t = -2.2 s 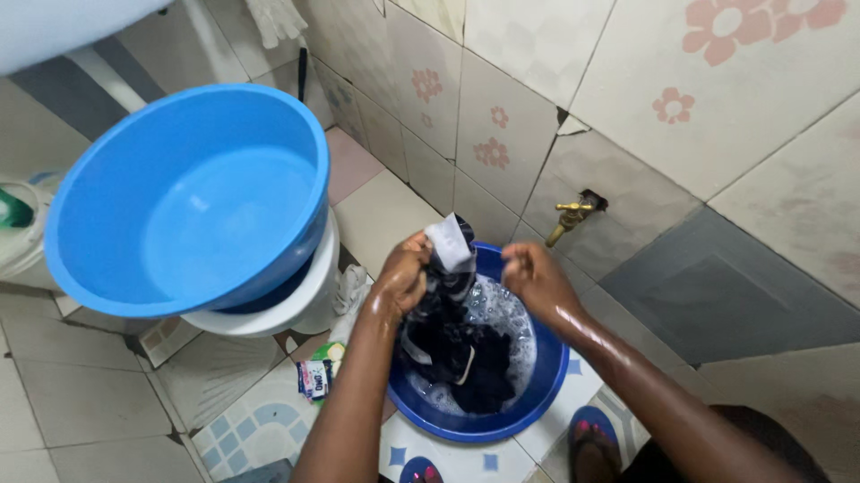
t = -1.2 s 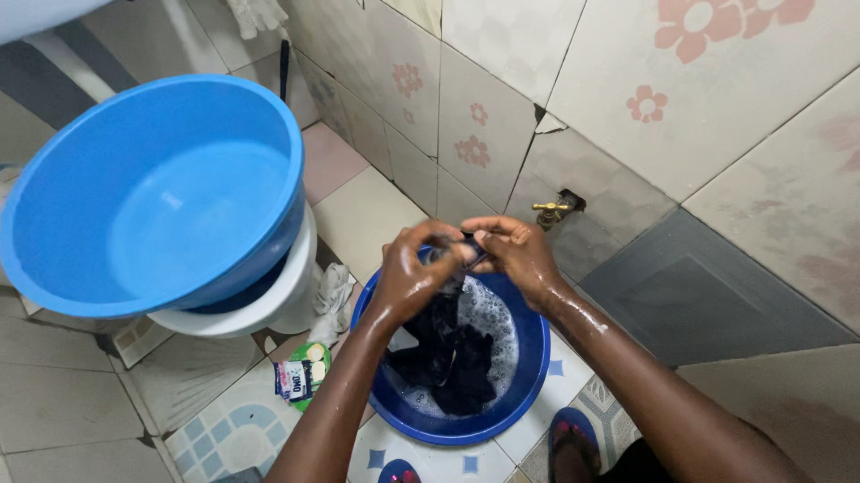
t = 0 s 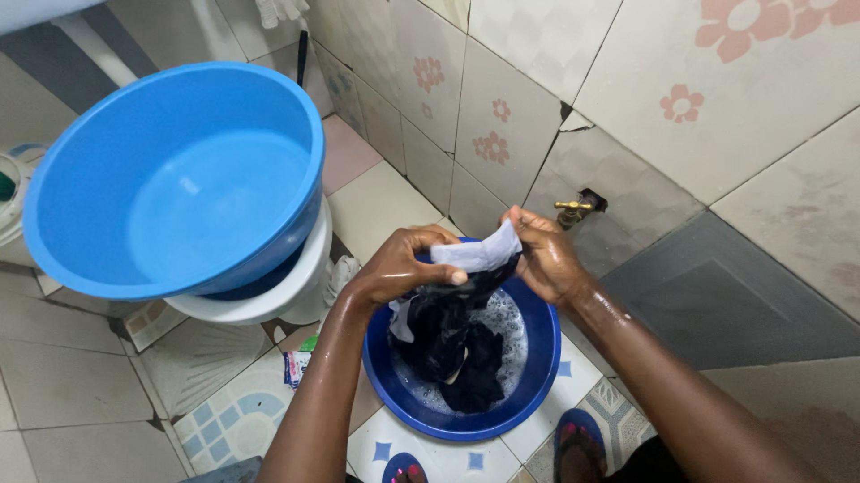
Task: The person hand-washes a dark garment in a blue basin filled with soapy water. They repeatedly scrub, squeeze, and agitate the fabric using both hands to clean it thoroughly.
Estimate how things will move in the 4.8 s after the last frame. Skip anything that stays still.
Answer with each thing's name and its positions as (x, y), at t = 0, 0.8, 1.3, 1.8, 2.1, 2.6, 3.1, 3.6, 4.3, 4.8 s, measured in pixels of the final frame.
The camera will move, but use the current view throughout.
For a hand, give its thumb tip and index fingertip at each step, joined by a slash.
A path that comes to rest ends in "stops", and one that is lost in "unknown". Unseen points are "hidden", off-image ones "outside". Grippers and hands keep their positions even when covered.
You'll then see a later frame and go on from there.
dark garment with white trim: (446, 306) (433, 325) (425, 319) (434, 314) (435, 314) (467, 307) (455, 319) (455, 305) (431, 322) (447, 307)
left hand: (462, 280)/(450, 269) (514, 266)/(511, 266) (493, 247)/(487, 257) (522, 265)/(517, 271) (520, 253)/(510, 269) (479, 213)/(470, 253) (475, 275)/(469, 264) (439, 240)/(424, 256) (516, 266)/(511, 267) (454, 258)/(481, 291)
right hand: (514, 212)/(506, 228) (487, 238)/(471, 248) (483, 231)/(466, 244) (486, 232)/(482, 252) (486, 232)/(479, 246) (514, 213)/(518, 235) (489, 281)/(500, 285) (494, 259)/(497, 255) (480, 238)/(474, 263) (513, 234)/(497, 246)

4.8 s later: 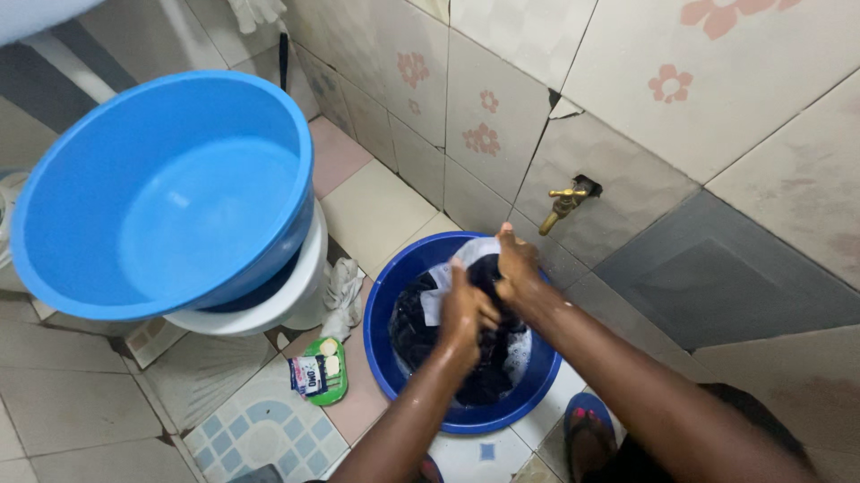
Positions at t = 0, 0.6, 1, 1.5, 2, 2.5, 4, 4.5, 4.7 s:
dark garment with white trim: (443, 306) (426, 311) (432, 296) (429, 300) (431, 306) (452, 305) (446, 326) (457, 315) (430, 320)
cream bar of soap: (463, 361) (463, 361) (469, 345) (476, 326) (471, 300) (394, 259) (428, 244) (469, 350) (469, 350)
left hand: (446, 256)/(476, 288) (410, 271)/(404, 253) (420, 273)/(413, 261) (415, 266)/(405, 268) (404, 291)/(397, 278) (406, 260)/(423, 255) (431, 239)/(456, 237) (441, 250)/(465, 247) (449, 255)/(470, 247)
right hand: (505, 226)/(490, 239) (468, 345)/(466, 344) (440, 356)/(464, 333) (483, 316)/(475, 312) (483, 282)/(479, 283) (400, 248)/(409, 234) (422, 248)/(433, 234) (481, 255)/(470, 259) (454, 276)/(457, 252)

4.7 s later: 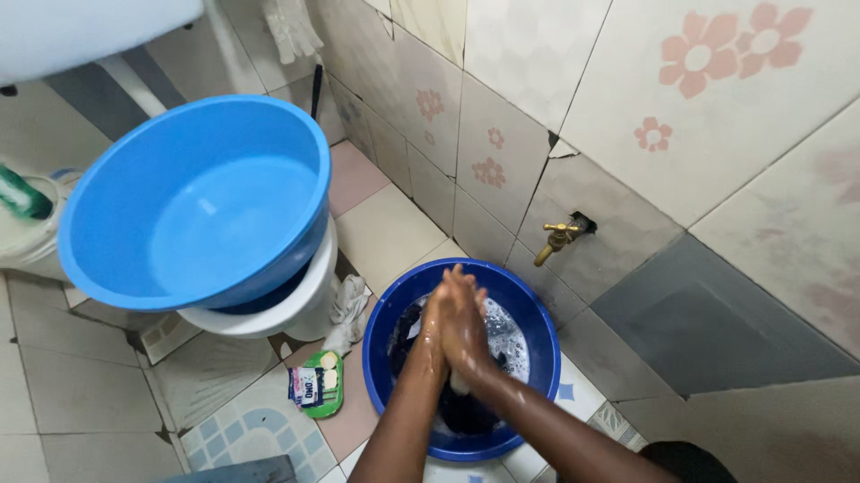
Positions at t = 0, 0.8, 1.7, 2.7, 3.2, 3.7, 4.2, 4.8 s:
dark garment with white trim: (419, 342) (468, 360) (448, 323) (434, 342) (438, 321) (445, 316) (451, 319) (443, 327)
left hand: (443, 282)/(464, 277) (424, 308)/(455, 287) (430, 288)/(474, 276) (412, 280)/(449, 284) (406, 280)/(394, 267) (442, 300)/(435, 266) (441, 302)/(440, 279) (438, 288)/(436, 283)
right hand: (444, 301)/(450, 280) (405, 358)/(389, 346) (392, 329)/(381, 324) (428, 301)/(426, 285) (456, 264)/(458, 274) (452, 263)/(454, 276) (451, 265)/(457, 282) (434, 289)/(434, 282)

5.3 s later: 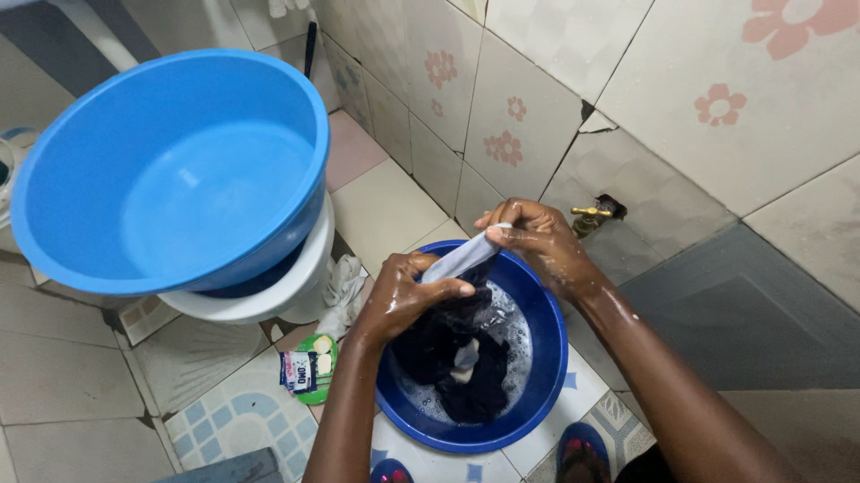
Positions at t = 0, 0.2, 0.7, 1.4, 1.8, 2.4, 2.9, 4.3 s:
dark garment with white trim: (446, 315) (449, 302) (475, 296) (432, 321) (434, 320) (434, 320) (456, 317) (435, 321)
left hand: (470, 291)/(456, 285) (448, 280)/(433, 277) (451, 243)/(456, 246) (503, 278)/(500, 289) (546, 288)/(537, 297) (541, 284)/(523, 310) (433, 215)/(430, 264) (536, 279)/(515, 299)
right hand: (493, 231)/(505, 239) (523, 234)/(527, 237) (493, 228)/(473, 245) (474, 252)/(461, 267) (473, 253)/(456, 266) (475, 255)/(459, 265) (488, 222)/(472, 263) (472, 237)/(466, 262)

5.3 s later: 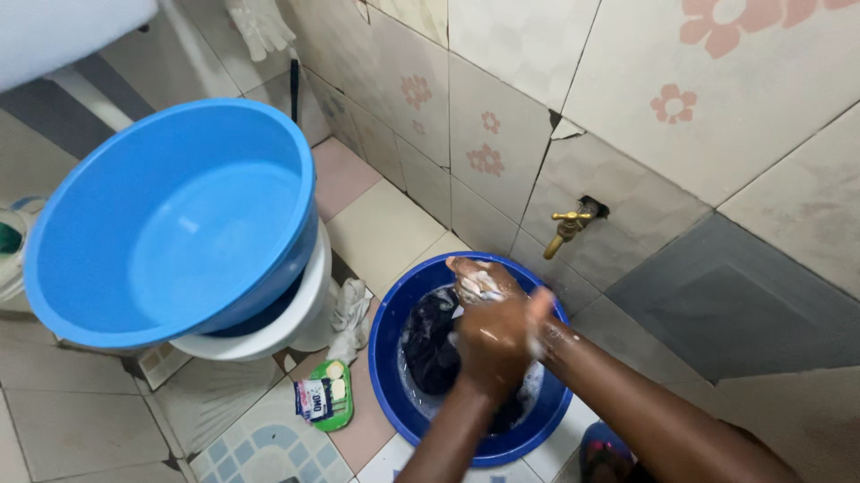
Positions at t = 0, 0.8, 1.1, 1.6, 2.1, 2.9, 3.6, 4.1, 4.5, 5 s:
dark garment with white trim: (435, 338) (487, 339) (444, 338) (485, 356) (433, 341) (451, 334) (477, 326) (446, 341) (440, 344) (434, 346)
left hand: (525, 290)/(508, 314) (498, 287)/(499, 285) (509, 299)/(508, 305) (480, 275)/(478, 286) (510, 301)/(508, 308) (450, 269)/(446, 284) (456, 267)/(458, 261) (514, 296)/(508, 314) (509, 280)/(503, 295) (498, 276)/(496, 295)
right hand: (461, 265)/(457, 287) (463, 267)/(456, 289) (465, 268)/(458, 288) (463, 268)/(454, 287) (460, 269)/(451, 288) (460, 262)/(454, 266) (476, 259)/(462, 271) (484, 263)/(472, 278) (477, 263)/(465, 281) (469, 261)/(456, 284)

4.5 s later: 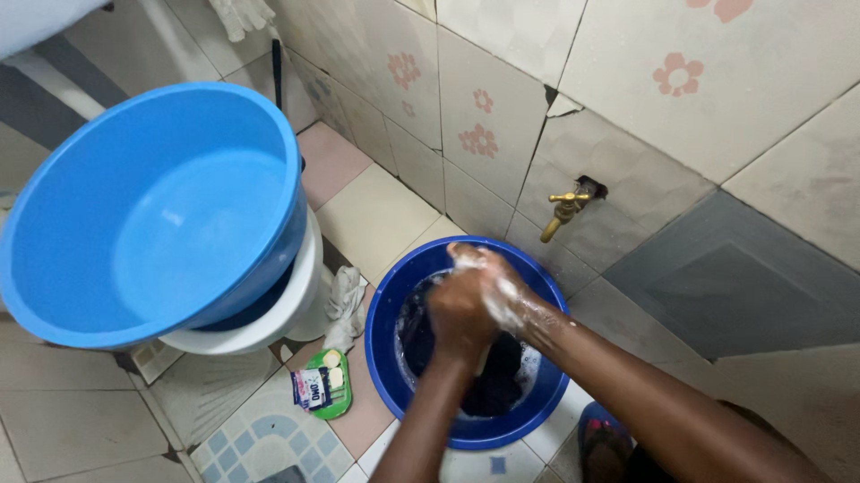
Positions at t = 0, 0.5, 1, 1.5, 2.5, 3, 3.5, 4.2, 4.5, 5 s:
dark garment with white trim: (427, 335) (421, 338) (445, 322) (449, 329) (436, 317) (447, 310) (462, 350) (444, 324) (430, 311) (423, 324)
left hand: (498, 267)/(492, 283) (486, 263)/(484, 283) (412, 240)/(424, 248) (436, 292)/(443, 288) (415, 269)/(410, 264) (422, 239)/(425, 248) (461, 262)/(463, 266) (410, 268)/(414, 281) (406, 277)/(409, 276) (397, 288)/(398, 286)
right hand: (464, 249)/(451, 268) (455, 248)/(442, 272) (459, 226)/(453, 261) (468, 229)/(466, 242) (466, 237)/(458, 242) (467, 227)/(461, 240) (459, 263)/(460, 278) (510, 282)/(507, 289) (520, 296)/(515, 301) (441, 247)/(441, 253)

